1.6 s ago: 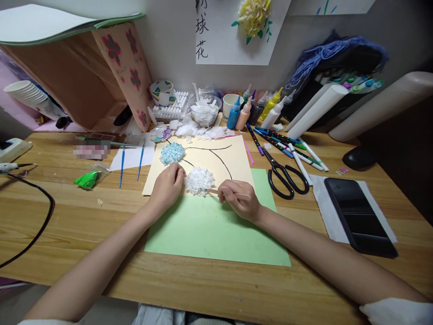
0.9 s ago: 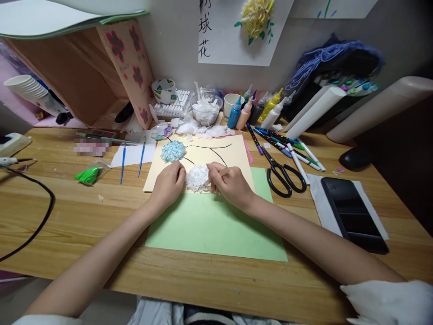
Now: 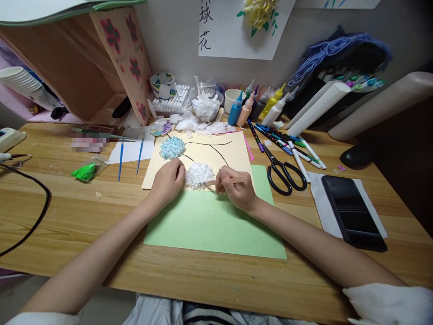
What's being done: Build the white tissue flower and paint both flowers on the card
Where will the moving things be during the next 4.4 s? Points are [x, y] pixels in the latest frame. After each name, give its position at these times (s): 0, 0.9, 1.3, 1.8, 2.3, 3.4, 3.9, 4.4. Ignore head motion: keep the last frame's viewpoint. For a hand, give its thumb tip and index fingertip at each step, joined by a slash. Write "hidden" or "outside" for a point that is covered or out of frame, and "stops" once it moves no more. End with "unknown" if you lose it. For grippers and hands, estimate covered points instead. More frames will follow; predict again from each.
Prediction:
peach sculpting stick: [225, 181] [227, 190] [226, 188] [224, 177] [233, 175] [236, 162] [238, 165] [230, 168]
right hand: [220, 171]/[219, 190] [221, 182]/[222, 198] [221, 181]/[220, 195] [216, 168]/[218, 186] [232, 166]/[224, 183] [236, 156]/[227, 170] [239, 158]/[228, 172] [226, 159]/[221, 174]

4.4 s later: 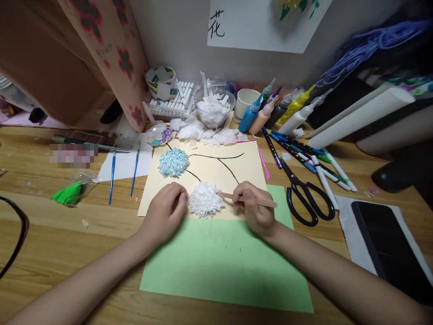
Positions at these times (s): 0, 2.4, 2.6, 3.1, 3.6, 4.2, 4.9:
peach sculpting stick: [248, 200] [282, 172] [346, 174] [273, 173] [252, 169] [257, 169] [256, 211]
cream card with tissue flowers: [204, 176] [206, 176] [210, 175] [201, 185] stops
small white tissue piece: hidden hidden hidden hidden hidden [200, 137] [220, 227]
right hand: [243, 189]/[235, 205] [298, 167]/[288, 175] [362, 158]/[334, 174] [268, 167]/[258, 173] [251, 163]/[244, 169] [260, 161]/[249, 167] [260, 200]/[248, 216]

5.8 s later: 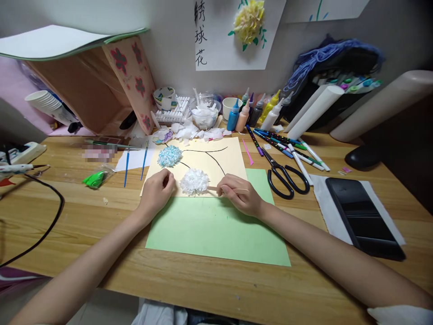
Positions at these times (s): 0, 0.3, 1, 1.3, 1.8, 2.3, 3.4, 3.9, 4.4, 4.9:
peach sculpting stick: [227, 190] [222, 188] [229, 185] [224, 188] [222, 190] [227, 193] [241, 164] [236, 167] [233, 164] [235, 175]
small white tissue piece: hidden hidden hidden hidden hidden hidden hidden hidden [196, 159] [202, 176]
left hand: [173, 175]/[171, 184] [174, 176]/[171, 185] [173, 177]/[170, 185] [173, 178]/[171, 185] [174, 177]/[171, 185] [174, 177]/[171, 185] [198, 149]/[196, 148] [210, 139]/[208, 133] [192, 160]/[190, 165] [197, 173]/[195, 176]
right hand: [223, 187]/[220, 198] [219, 184]/[217, 196] [225, 177]/[222, 193] [220, 183]/[217, 197] [216, 187]/[214, 197] [221, 189]/[217, 200] [247, 149]/[241, 165] [244, 156]/[243, 166] [239, 151]/[235, 165] [219, 176]/[221, 174]

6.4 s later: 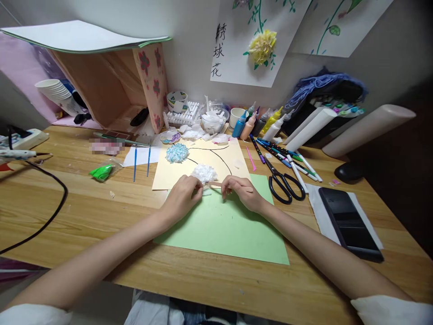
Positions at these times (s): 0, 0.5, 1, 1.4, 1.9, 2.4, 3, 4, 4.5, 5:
peach sculpting stick: [229, 187] [226, 196] [226, 194] [227, 186] [225, 195] [222, 195] [222, 186] [239, 167] [223, 174] [235, 156]
cream card with tissue flowers: [201, 162] [201, 162] [201, 162] [201, 162] [201, 162] [201, 162] [201, 162] [193, 156] [195, 153] [196, 157]
pink plastic sculpting tool: hidden hidden hidden hidden hidden hidden hidden hidden [216, 140] [232, 150]
left hand: [201, 189]/[202, 191] [201, 184]/[203, 188] [189, 175]/[191, 181] [189, 175]/[191, 181] [189, 175]/[191, 182] [189, 175]/[191, 181] [189, 175]/[190, 181] [164, 172]/[157, 162] [166, 172]/[161, 169] unknown
right hand: [229, 180]/[223, 194] [226, 195]/[222, 206] [223, 192]/[220, 203] [221, 174]/[220, 192] [222, 186]/[221, 203] [219, 190]/[218, 202] [217, 176]/[218, 194] [250, 156]/[241, 169] [242, 159]/[232, 180] [238, 168]/[230, 162]

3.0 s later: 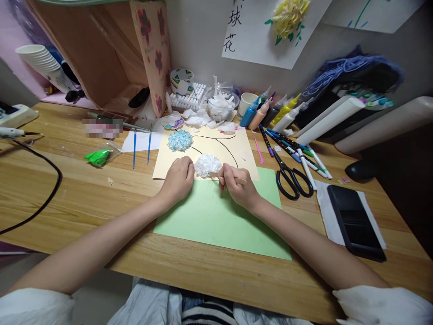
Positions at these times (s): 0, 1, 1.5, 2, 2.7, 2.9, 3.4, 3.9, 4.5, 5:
peach sculpting stick: [229, 178] [247, 158] [230, 165] [243, 146] [258, 143] [255, 145] [259, 140] [262, 133] [267, 122] [265, 158]
cream card with tissue flowers: [206, 152] [201, 150] [200, 146] [201, 150] [203, 155] [207, 159] [209, 164] stops
pink plastic sculpting tool: hidden hidden [223, 127] [240, 139] [242, 135] [243, 136] [247, 136] [254, 132] [265, 125] [266, 166]
left hand: [192, 164]/[194, 171] [165, 160]/[158, 148] [167, 160]/[162, 157] unknown
right hand: [224, 168]/[224, 187] [259, 147]/[249, 161] [253, 150]/[240, 172] [245, 160]/[238, 152] [252, 142]/[245, 141] [248, 142]/[242, 141] [256, 139]/[251, 140] [235, 126]/[227, 129] [263, 125]/[262, 126] [257, 171]/[253, 165]

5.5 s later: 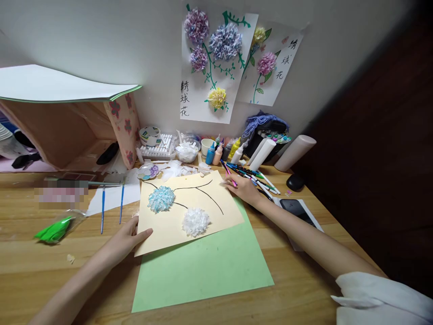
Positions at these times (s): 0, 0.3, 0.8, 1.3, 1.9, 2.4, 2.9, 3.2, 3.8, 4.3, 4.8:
cream card with tissue flowers: [185, 209] [186, 210] [191, 214] [194, 209] stops
flower-shaped paint palette: [148, 172] [148, 172] [148, 172] [148, 172] [148, 172] [148, 174] [151, 173] [150, 172] [137, 200] [139, 213] [126, 206]
pink plastic sculpting tool: [231, 178] [223, 175] [193, 170] [220, 169] [220, 174] [219, 180] stops
left hand: [157, 227]/[155, 220] [157, 229]/[154, 221] [158, 234]/[159, 224] [161, 228]/[161, 219] [108, 211]/[111, 215] [116, 211]/[116, 220] [120, 212]/[121, 221] [121, 208]/[127, 211] [121, 204]/[131, 205] [126, 212]/[136, 214] [115, 211]/[116, 214]
right hand: [226, 187]/[224, 184] [224, 181]/[219, 182] [195, 176]/[195, 179] [228, 178]/[220, 179] [222, 183]/[216, 183] [159, 171]/[162, 177] [155, 171]/[159, 171] [159, 171]/[163, 174] [144, 196]/[154, 197] [148, 200]/[154, 199] [145, 175]/[149, 182]

